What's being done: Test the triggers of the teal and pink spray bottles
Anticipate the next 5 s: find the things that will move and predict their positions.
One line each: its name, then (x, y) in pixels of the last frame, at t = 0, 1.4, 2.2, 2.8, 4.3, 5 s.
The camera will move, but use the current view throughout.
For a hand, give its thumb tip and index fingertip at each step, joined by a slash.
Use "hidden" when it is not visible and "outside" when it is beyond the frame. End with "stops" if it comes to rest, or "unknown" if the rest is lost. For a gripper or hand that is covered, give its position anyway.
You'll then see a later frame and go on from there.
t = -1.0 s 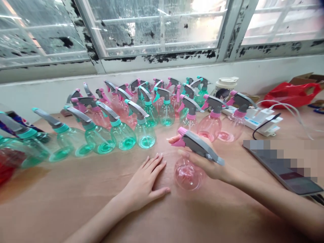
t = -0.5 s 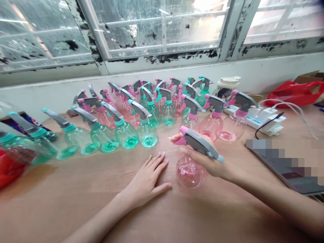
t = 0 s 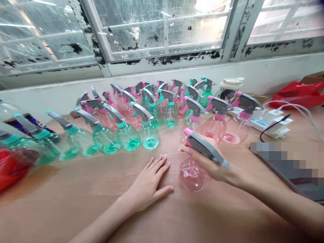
pink spray bottle: (195, 164) (195, 164) (194, 162) (194, 161) (196, 163) (190, 160)
right hand: (185, 148)/(187, 154) (183, 152)/(179, 144) (183, 151)/(177, 143) (184, 151)/(176, 138) (183, 168)/(178, 133) (192, 171)/(194, 151)

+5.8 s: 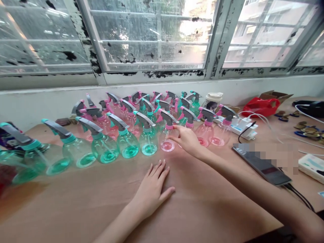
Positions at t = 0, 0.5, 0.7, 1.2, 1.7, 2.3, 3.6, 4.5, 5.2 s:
pink spray bottle: (188, 123) (188, 123) (190, 127) (203, 145) (221, 181) (240, 164) (206, 148) stops
left hand: (175, 189)/(170, 169) (173, 187)/(169, 168) (173, 188)/(169, 168) (175, 186)/(171, 167) (205, 205)/(195, 170) (186, 188)/(182, 162) (179, 185)/(175, 165) (178, 186)/(175, 167) (178, 188)/(175, 167)
right hand: (167, 137)/(170, 126) (194, 131)/(198, 131) (184, 131)/(192, 122) (194, 153)/(201, 144) (206, 188)/(202, 160) (211, 151)/(208, 152) (187, 142)/(186, 139) (189, 148)/(193, 148) (190, 151)/(185, 143)

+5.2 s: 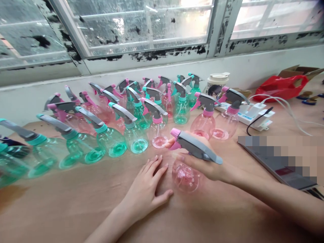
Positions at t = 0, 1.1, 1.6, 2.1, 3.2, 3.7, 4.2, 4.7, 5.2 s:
right hand: (175, 157)/(170, 145) (174, 156)/(177, 153) (175, 154)/(181, 154) (176, 156)/(170, 145) (175, 153)/(181, 156) (177, 154)/(173, 148) (176, 155)/(171, 148) (176, 152)/(173, 149) (177, 150)/(185, 155)

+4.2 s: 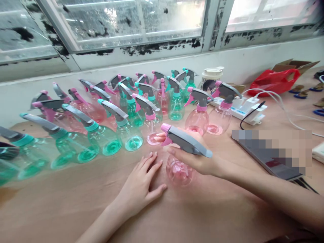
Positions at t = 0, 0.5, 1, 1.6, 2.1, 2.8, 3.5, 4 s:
pink spray bottle: (182, 160) (181, 161) (183, 161) (184, 166) (182, 152) (175, 121) (175, 116) (175, 116)
left hand: (164, 185)/(161, 163) (164, 186)/(161, 163) (164, 186)/(162, 162) (164, 185)/(162, 162) (164, 183)/(161, 160) (163, 183)/(161, 161) (161, 181)/(161, 161) (159, 180)/(160, 160)
right hand: (166, 151)/(162, 144) (167, 149)/(164, 146) (168, 147)/(175, 151) (168, 175)/(166, 133) (181, 162)/(188, 141) (172, 127)/(179, 116) (200, 116)/(205, 111) (194, 123)/(202, 113)

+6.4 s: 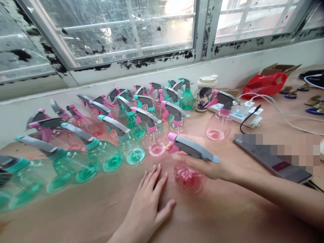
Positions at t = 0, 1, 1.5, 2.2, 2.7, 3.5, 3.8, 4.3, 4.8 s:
right hand: (174, 156)/(177, 154) (178, 156)/(169, 151) (173, 156)/(183, 156) (174, 154)/(166, 150) (176, 155)/(167, 152) (176, 157)/(185, 160) (175, 156)/(186, 161) (176, 157)/(166, 146) (177, 156)/(165, 150)

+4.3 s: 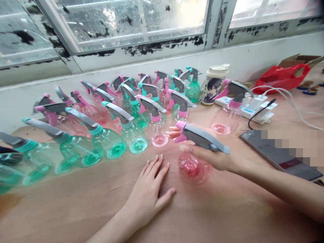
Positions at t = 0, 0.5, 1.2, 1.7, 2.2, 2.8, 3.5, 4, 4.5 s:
round darker pink spray bottle: (195, 157) (195, 157) (195, 157) (195, 156) (195, 157) (197, 157) (197, 157) (198, 159) (221, 130)
left hand: (172, 189)/(170, 165) (172, 189)/(170, 165) (172, 189)/(170, 165) (172, 189)/(170, 165) (172, 189)/(169, 165) (171, 188)/(170, 165) (171, 187)/(169, 165) (171, 185)/(168, 164) (168, 183)/(168, 163)
right hand: (180, 146)/(169, 135) (181, 146)/(168, 140) (180, 145)/(195, 150) (178, 145)/(168, 137) (178, 145)/(168, 134) (180, 144)/(194, 150) (177, 159)/(171, 132) (196, 164)/(195, 148) (215, 130)/(219, 121)

